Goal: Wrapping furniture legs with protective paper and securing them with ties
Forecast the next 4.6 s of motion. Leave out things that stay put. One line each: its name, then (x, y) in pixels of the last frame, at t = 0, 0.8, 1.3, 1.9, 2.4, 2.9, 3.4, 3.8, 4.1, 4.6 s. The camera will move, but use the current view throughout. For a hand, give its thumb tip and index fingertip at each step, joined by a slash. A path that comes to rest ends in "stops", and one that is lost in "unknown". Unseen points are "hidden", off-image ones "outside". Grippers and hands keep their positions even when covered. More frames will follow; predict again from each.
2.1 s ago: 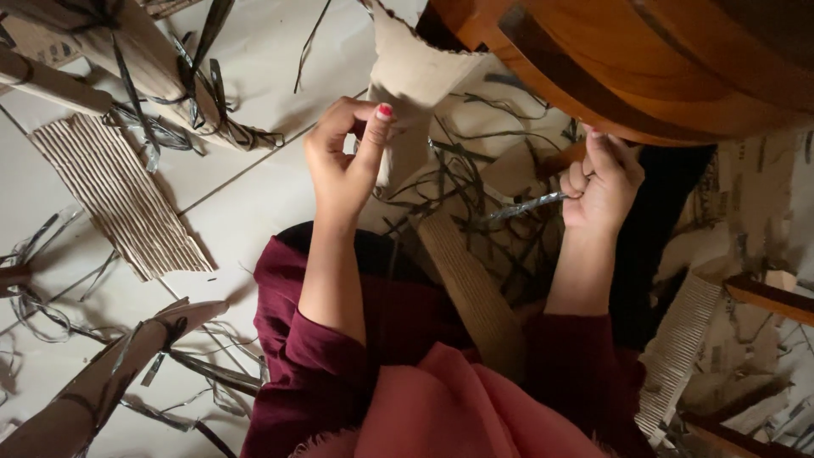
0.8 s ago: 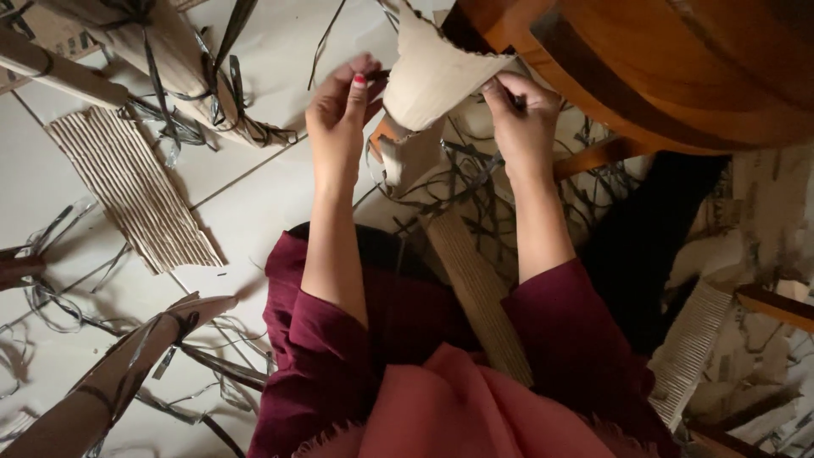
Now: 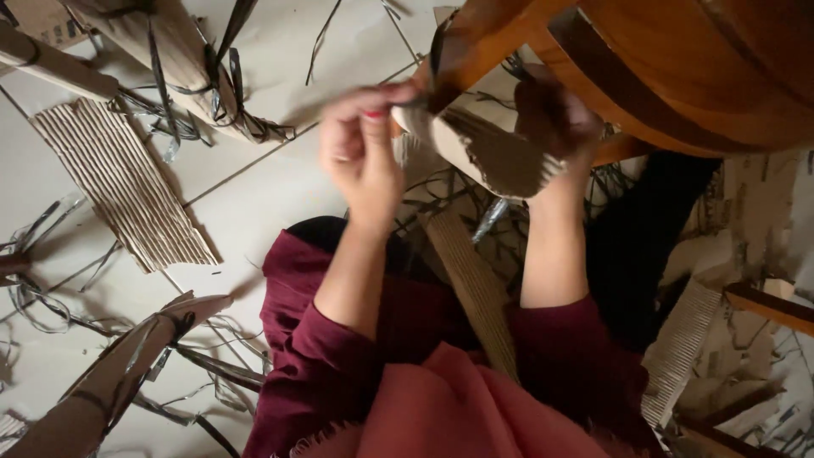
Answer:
large cardboard wrapping sheet: (486, 153) (432, 176) (446, 162) (510, 193) (503, 197) (483, 206) (541, 103) (489, 88) (475, 68) (466, 67)
black plastic tie strip: (426, 92) (436, 76) (420, 76) (430, 84) (440, 76) (411, 82) (408, 72) (405, 88) (440, 74) (429, 81)
slim metal cutter knife: (490, 220) (511, 227) (467, 132) (493, 112) (497, 102) (507, 122) (491, 184) (494, 194) (501, 196) hidden
left hand: (374, 106)/(386, 98) (412, 101)/(432, 94) (420, 97)/(439, 99) (438, 126)/(444, 153) (453, 131)/(450, 153) (392, 100)/(416, 129) (393, 120)/(406, 133) (369, 141)/(383, 150) (434, 176)/(447, 180) (452, 158)/(461, 173)
right hand: (521, 93)/(521, 103) (536, 130)/(541, 117) (427, 181)/(455, 167) (476, 171)/(483, 160) (462, 144)/(467, 135) (495, 147)/(507, 133) (495, 118)/(499, 106) (495, 118)/(491, 84) (471, 106)/(475, 86) (473, 104)/(488, 86)

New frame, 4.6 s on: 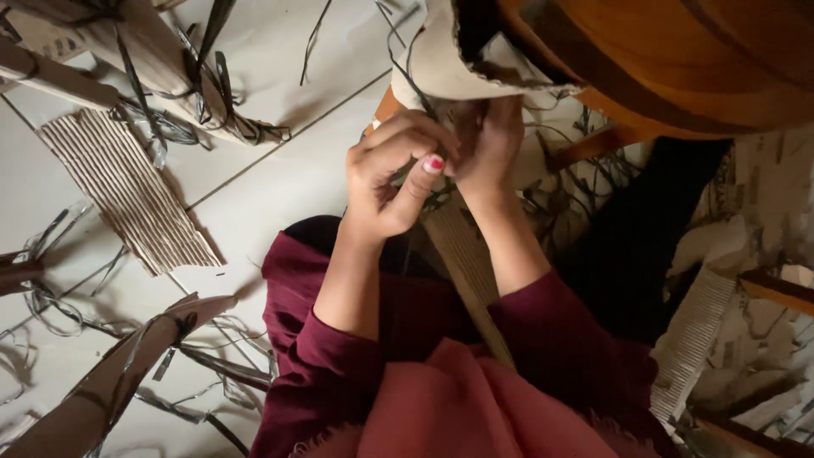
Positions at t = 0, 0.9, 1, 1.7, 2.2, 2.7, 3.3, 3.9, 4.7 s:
large cardboard wrapping sheet: (448, 64) (445, 57) (451, 48) stops
black plastic tie strip: (413, 79) (430, 82) (429, 84) (432, 86) (429, 99) (411, 81) (413, 89) (425, 96) (434, 95)
slim metal cutter knife: hidden hidden hidden hidden (523, 94) (485, 99) (447, 104) (446, 164) (485, 156)
left hand: (433, 157)/(447, 170) (486, 162)/(499, 107) (465, 147)/(494, 103) (459, 118)/(477, 121) (435, 93)/(441, 92) (410, 79)/(396, 101) (404, 103)/(391, 94) (434, 143)/(427, 145) (326, 95)/(351, 127)
right hand: (464, 99)/(477, 81) (480, 116)/(498, 107) (485, 126)/(506, 117) (488, 128)/(491, 107) (469, 133)/(464, 129) (437, 121)/(425, 118) (425, 132)/(417, 125) (438, 125)/(436, 120) (488, 100)/(481, 95)

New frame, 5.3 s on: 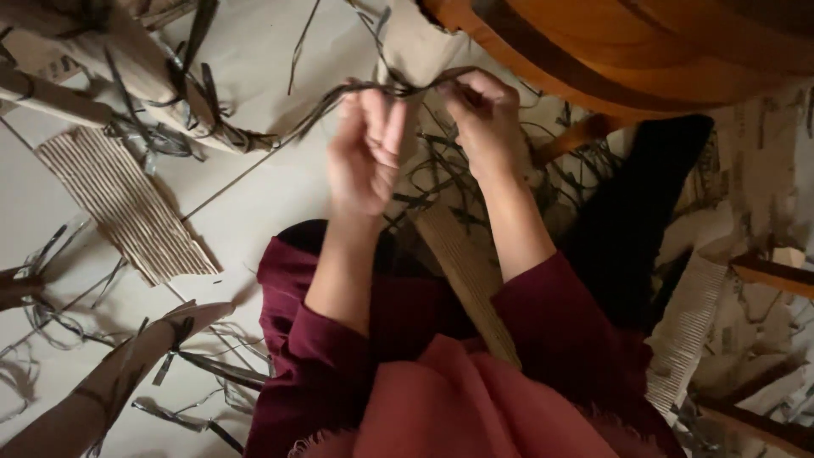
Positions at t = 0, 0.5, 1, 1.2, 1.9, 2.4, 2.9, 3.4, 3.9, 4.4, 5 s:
black plastic tie strip: (401, 89) (427, 91) (437, 94) (432, 105) (412, 102) (410, 93) (416, 98) (415, 95) (415, 98) stops
left hand: (352, 102)/(361, 90) (407, 106)/(414, 99) (429, 104)/(430, 97) (426, 125)/(440, 92) (414, 110)/(405, 137) (410, 96)/(395, 87) (409, 117)/(390, 94) (411, 113)/(376, 92) (412, 118)/(371, 67) (407, 115)/(372, 74) (410, 124)/(380, 83)
right hand: (446, 88)/(441, 92) (447, 96)/(440, 92) (432, 143)/(432, 146) (423, 137)/(424, 129) (434, 118)/(441, 107) (427, 120)/(422, 110) (434, 111)/(429, 103) (429, 115)/(427, 106) (428, 112)/(425, 110) (419, 115)/(421, 117) (423, 108)/(419, 112)

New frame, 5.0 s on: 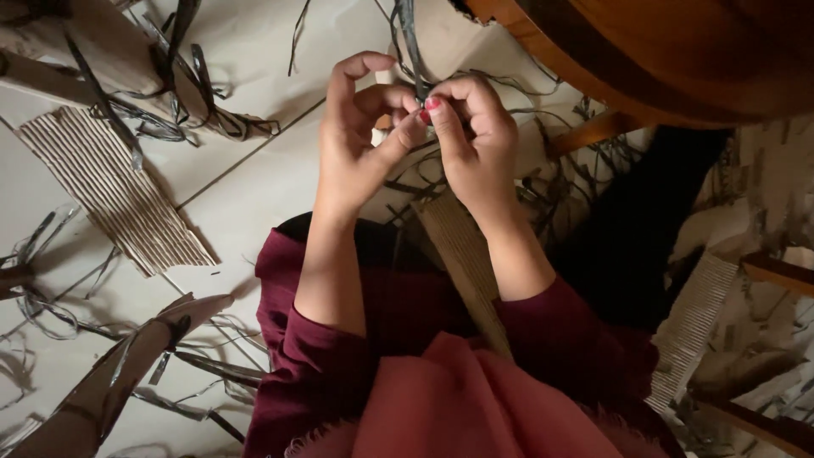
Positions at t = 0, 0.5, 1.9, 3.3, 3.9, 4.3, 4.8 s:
black plastic tie strip: hidden hidden (472, 220) (499, 217) (554, 206) (493, 180) (406, 184)
left hand: (422, 117)/(390, 69) (402, 109)/(361, 102) (460, 219)/(479, 216) (509, 230)/(532, 213) (399, 154)/(381, 113) (379, 119)/(334, 76) (357, 132)/(341, 85)
right hand: (437, 99)/(432, 103) (465, 76)/(467, 72) (481, 240)/(471, 224) (510, 257)/(501, 249) (558, 243)/(554, 220) (515, 191)/(506, 183) (430, 155)/(423, 123)

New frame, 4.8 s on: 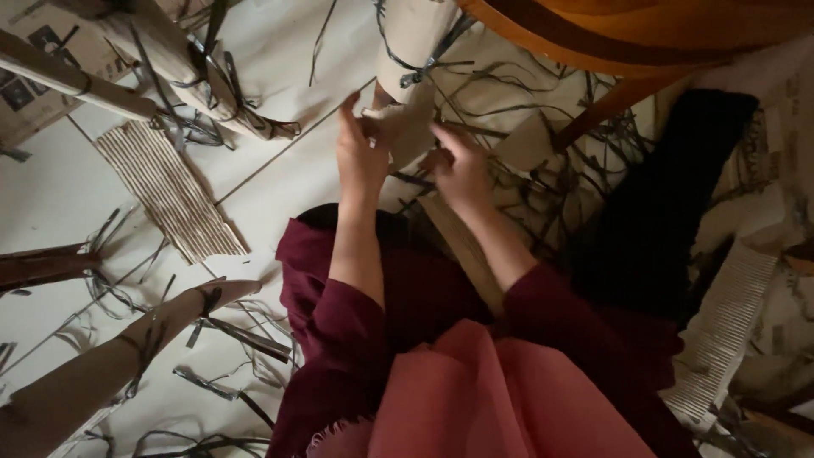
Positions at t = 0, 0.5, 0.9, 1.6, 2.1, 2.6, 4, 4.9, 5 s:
small cardboard piece: (407, 127) (398, 122) (395, 135) (396, 140) (400, 139) (401, 143) (395, 129) (400, 115) (399, 114)
black plastic tie strip: (417, 179) (411, 156) hidden hidden hidden (407, 219) (409, 149) (442, 125) (441, 125)
left hand: (372, 134)/(357, 92) (370, 128)/(359, 91) (375, 140)/(369, 123) (380, 169)/(373, 162) (388, 159)/(373, 154) (382, 153)/(371, 147) (376, 145)/(376, 134) (381, 128)/(376, 124) (380, 126)/(373, 124)
right hand: (439, 152)/(431, 123) (411, 145)/(416, 108) (419, 144)/(422, 105) (391, 162)/(410, 125) (390, 170)/(422, 125) (393, 168)/(425, 153) (383, 153)/(403, 123) (493, 149)/(493, 138) (499, 142)/(499, 130)

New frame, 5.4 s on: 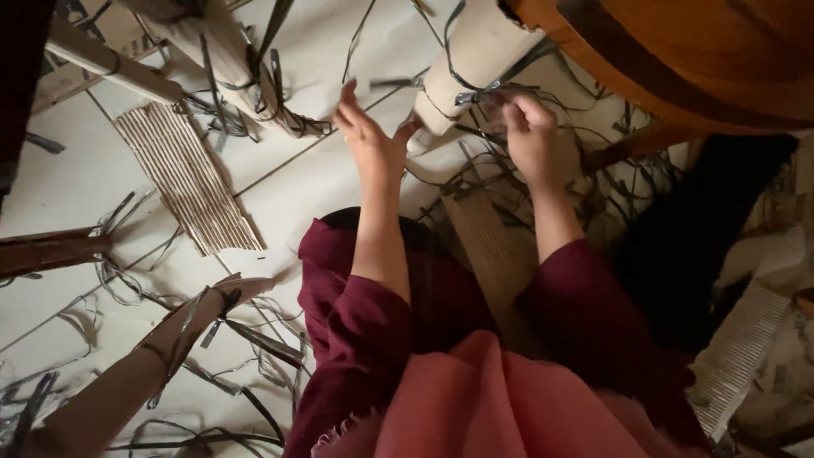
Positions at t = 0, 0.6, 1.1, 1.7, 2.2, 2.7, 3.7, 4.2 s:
black plastic tie strip: (460, 127) (449, 116) (446, 120) (423, 125) (428, 128) (441, 123) (418, 120) (422, 122)
left hand: (415, 122)/(355, 83) (418, 124)/(405, 89) (414, 122)/(394, 118) (417, 137)/(411, 144) (416, 139)/(408, 156) (432, 139)/(440, 131) (425, 133)/(416, 99) (416, 132)/(405, 106)
right hand: (510, 106)/(498, 101) (494, 108)/(475, 105) (475, 115)/(466, 110) (440, 154)/(434, 146) (431, 155)/(431, 155) (435, 154)/(433, 158) (427, 129)/(420, 124) (439, 137)/(430, 138)

